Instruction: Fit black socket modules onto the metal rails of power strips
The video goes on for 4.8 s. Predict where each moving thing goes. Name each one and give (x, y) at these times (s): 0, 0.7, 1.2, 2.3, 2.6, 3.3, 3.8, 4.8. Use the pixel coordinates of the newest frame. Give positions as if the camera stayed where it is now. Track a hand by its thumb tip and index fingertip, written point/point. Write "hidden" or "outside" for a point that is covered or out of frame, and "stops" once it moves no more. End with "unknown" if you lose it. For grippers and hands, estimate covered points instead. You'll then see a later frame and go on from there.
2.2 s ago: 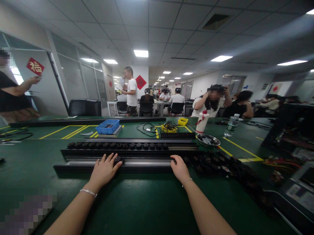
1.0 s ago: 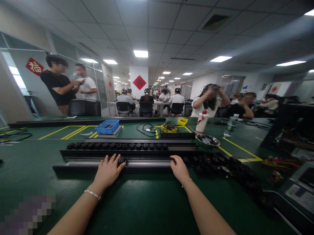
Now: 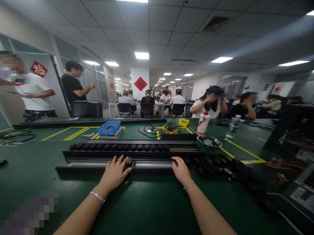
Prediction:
black socket module: (130, 162) (131, 162) (133, 162) (140, 162) (140, 162) (144, 163) (146, 162) (149, 162)
left hand: (130, 168)/(127, 158) (132, 169)/(129, 159) (135, 172)/(132, 160) (134, 176)/(135, 162) (135, 177)/(138, 163) (137, 177)/(141, 165) (138, 177)/(143, 165) (143, 176)/(146, 165)

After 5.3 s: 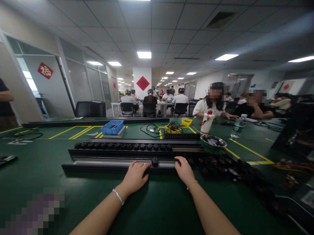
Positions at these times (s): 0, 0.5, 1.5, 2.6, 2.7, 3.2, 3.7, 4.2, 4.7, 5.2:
black socket module: (155, 162) (155, 162) (158, 162) (160, 162) (160, 162) (162, 162) (161, 162) (163, 162) stops
left hand: (147, 175)/(151, 165) (153, 172)/(152, 166) (152, 171)/(155, 165) (152, 172)/(157, 165) stops
right hand: (177, 163)/(174, 158) (177, 163)/(174, 158) (177, 163)/(174, 158) (178, 163)/(174, 158) (178, 162)/(174, 158) (171, 167)/(165, 165) (170, 170)/(164, 166) (170, 169)/(166, 168) (166, 165)/(169, 169) (164, 164)/(164, 159)

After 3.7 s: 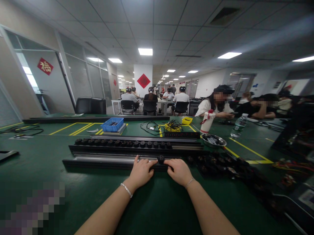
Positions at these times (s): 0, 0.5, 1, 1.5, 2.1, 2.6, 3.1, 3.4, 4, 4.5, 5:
black socket module: (161, 159) (163, 159) (164, 159) (165, 159) (166, 159) (167, 159) (170, 159) (170, 159) (172, 159) (174, 159) (175, 159)
right hand: (169, 167)/(163, 164) (169, 166)/(166, 165) (166, 162)/(168, 166) (163, 161)/(163, 157) (164, 161)/(164, 158) (166, 161)/(166, 158) (169, 161)/(169, 159) (169, 161)/(170, 158) (171, 161)/(171, 158) (173, 161)/(173, 158) (174, 162)/(175, 157)

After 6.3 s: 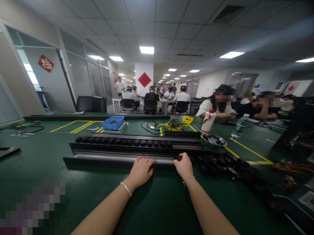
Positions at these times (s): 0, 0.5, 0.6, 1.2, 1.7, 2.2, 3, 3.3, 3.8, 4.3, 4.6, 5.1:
black socket module: (179, 157) (180, 158) (181, 158) (184, 157) (189, 158) hidden hidden hidden hidden hidden hidden hidden
empty metal rail: (126, 161) (126, 161) (126, 161) (126, 161) (126, 161) (126, 161) (125, 157) (125, 157) (128, 148) (133, 128) (139, 131) (140, 135)
black socket module: (169, 144) (169, 144) (169, 144) (169, 144) (169, 144) (169, 144) (169, 144) (169, 144) (170, 144) (170, 145) (168, 147) (160, 149)
left hand: (152, 169)/(156, 162) (152, 169)/(156, 162) (152, 169)/(156, 162) (152, 169)/(156, 162) (152, 169)/(156, 162) (146, 169)/(145, 165) (139, 163)/(143, 162) (139, 162)/(143, 162) (142, 154)/(145, 153) (147, 135)/(149, 135) (152, 137)/(153, 137) (153, 141)/(156, 139)
right hand: (177, 160)/(178, 157) (178, 160)/(180, 156) (179, 160)/(180, 156) (181, 160)/(183, 156) (189, 161)/(188, 156) (192, 162)/(189, 161) (193, 162)/(189, 159) (199, 163)/(195, 161) (197, 159)/(194, 156) (177, 152)/(178, 150) (175, 154)/(176, 153) (166, 159)/(168, 157)

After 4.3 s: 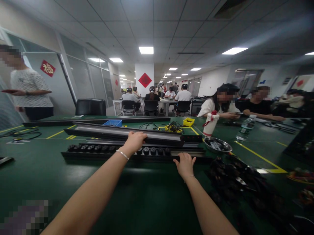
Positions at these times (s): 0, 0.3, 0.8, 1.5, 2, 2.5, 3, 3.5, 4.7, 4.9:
empty metal rail: (127, 134) (134, 137) (136, 141) stops
metal rail filled with sockets: (133, 155) (130, 156) (123, 159) (117, 165) (117, 167) (111, 168) (110, 168) (110, 168) (114, 167) (114, 167)
black socket module: (167, 152) (165, 155) (156, 158) (149, 167) (149, 168) (147, 168) (149, 166) (150, 165) (161, 164) (162, 164)
left hand: (142, 142)/(144, 142) (148, 143)/(150, 143) (150, 147)/(153, 145) (153, 145)/(153, 142) (152, 145)/(156, 138) (145, 175)/(146, 160) (142, 174)/(147, 162) (146, 178)/(148, 166) (152, 173)/(158, 165) (153, 173)/(159, 165)
right hand: (176, 159)/(177, 157) (174, 162)/(174, 160) (163, 168)/(165, 166) (157, 179)/(158, 176) (156, 181)/(157, 179) (157, 181)/(157, 177) (161, 180)/(159, 172) (172, 169)/(169, 164) (159, 164)/(161, 159) (160, 164)/(162, 159)

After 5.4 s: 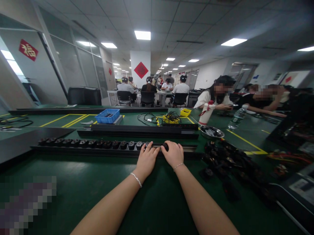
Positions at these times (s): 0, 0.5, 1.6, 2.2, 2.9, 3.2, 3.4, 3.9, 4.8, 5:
black socket module: (166, 146) (171, 146) (182, 147) (184, 147) (189, 147) (192, 146) (194, 147) (197, 147) (201, 146) (208, 147)
right hand: (163, 147)/(164, 144) (169, 147)/(169, 145) (180, 147)/(180, 146) (182, 147)/(182, 146) (187, 148)/(187, 145) (190, 148)/(190, 144) (191, 148)/(192, 144) (193, 148)/(194, 144) (198, 147)/(198, 144) (204, 148)/(203, 145)

